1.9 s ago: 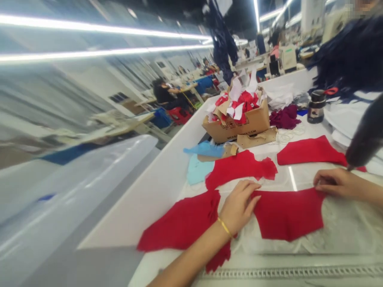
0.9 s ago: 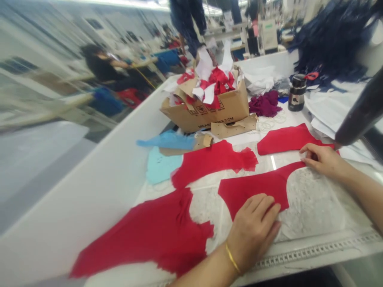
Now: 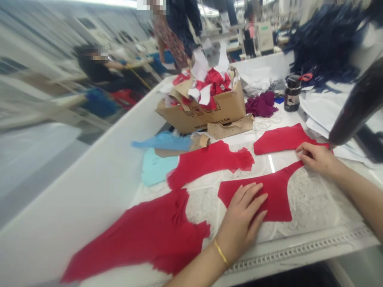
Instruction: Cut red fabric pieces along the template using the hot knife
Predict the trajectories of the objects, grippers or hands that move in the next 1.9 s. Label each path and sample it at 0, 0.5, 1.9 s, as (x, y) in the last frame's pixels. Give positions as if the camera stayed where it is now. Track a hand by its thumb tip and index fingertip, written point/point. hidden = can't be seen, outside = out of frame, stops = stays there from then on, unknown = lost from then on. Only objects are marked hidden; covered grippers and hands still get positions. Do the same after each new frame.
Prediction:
solid red fabric panel: (268, 194) (263, 200) (263, 204)
left hand: (260, 208)/(268, 197) (250, 222)/(257, 207) (245, 168)/(247, 171)
right hand: (299, 156)/(298, 155) (301, 160)/(295, 154) (276, 168)/(278, 160)

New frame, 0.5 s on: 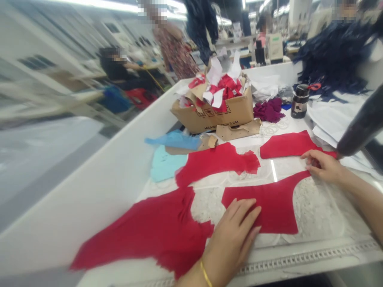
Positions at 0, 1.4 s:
left hand: (255, 225)/(262, 211) (252, 171)/(253, 174)
right hand: (307, 167)/(301, 161) (283, 173)/(285, 165)

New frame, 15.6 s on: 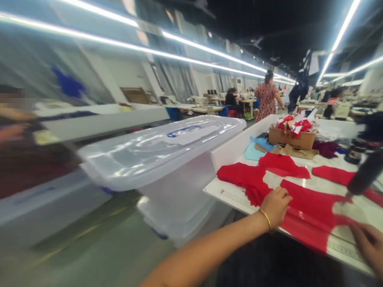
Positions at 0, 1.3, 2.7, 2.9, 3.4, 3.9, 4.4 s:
sheer red mesh piece: (310, 220) (305, 216) (302, 196) stops
black hot knife: (366, 174) (366, 174) (366, 174) (377, 173) outside outside outside
left hand: (288, 208)/(292, 203) (281, 187)/(279, 191) (323, 222)/(326, 202) (334, 230)/(335, 206) (347, 231)/(345, 207) (350, 227)/(347, 205) (353, 228)/(348, 205)
right hand: (351, 225)/(353, 231) (355, 214)/(357, 224) outside (351, 174)/(368, 170) (359, 164)/(376, 168) (362, 164)/(379, 165) (365, 164)/(382, 168)

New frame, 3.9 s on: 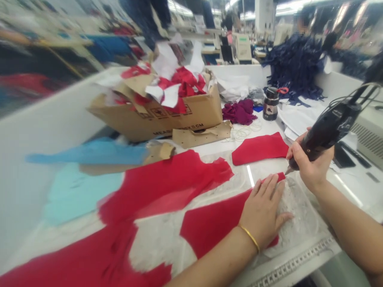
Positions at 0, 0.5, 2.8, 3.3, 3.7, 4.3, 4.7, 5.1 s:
black hot knife: (326, 132) (335, 133) (318, 201) (282, 220) (240, 231) (235, 245) (253, 240) (270, 236)
left hand: (294, 214)/(283, 183) (297, 214)/(284, 183) (268, 279)/(260, 222) (178, 274)/(214, 241) (183, 272)/(213, 241) (177, 273)/(206, 243) (174, 274)/(203, 242) (172, 275)/(203, 241)
right hand: (291, 141)/(308, 133) (296, 141)/(312, 134) (277, 236)/(281, 209) (217, 282)/(233, 226) outside outside outside/(167, 280) outside/(202, 272)

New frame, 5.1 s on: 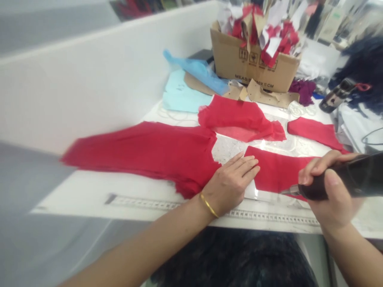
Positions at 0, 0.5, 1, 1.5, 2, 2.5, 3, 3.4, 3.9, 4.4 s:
black hot knife: (350, 177) (369, 183) (360, 162) (310, 98) (304, 95) (299, 109) (294, 109) (300, 127) (308, 138) (316, 142)
left hand: (241, 175)/(260, 169) (243, 174)/(259, 168) (247, 185)/(262, 179) (246, 190)/(261, 179) (246, 189)/(261, 180) (246, 188)/(260, 178) (248, 186)/(259, 179) (251, 203)/(261, 193) (250, 202)/(260, 192) (245, 205)/(259, 194)
right hand: (322, 168)/(336, 161) (357, 175)/(370, 159) (346, 153)/(362, 139) (271, 105)/(275, 116) (264, 103)/(269, 112) (262, 112)/(273, 105) (255, 117)/(259, 120) (267, 131)/(275, 117) (276, 139)/(287, 124) (287, 139)/(300, 121)

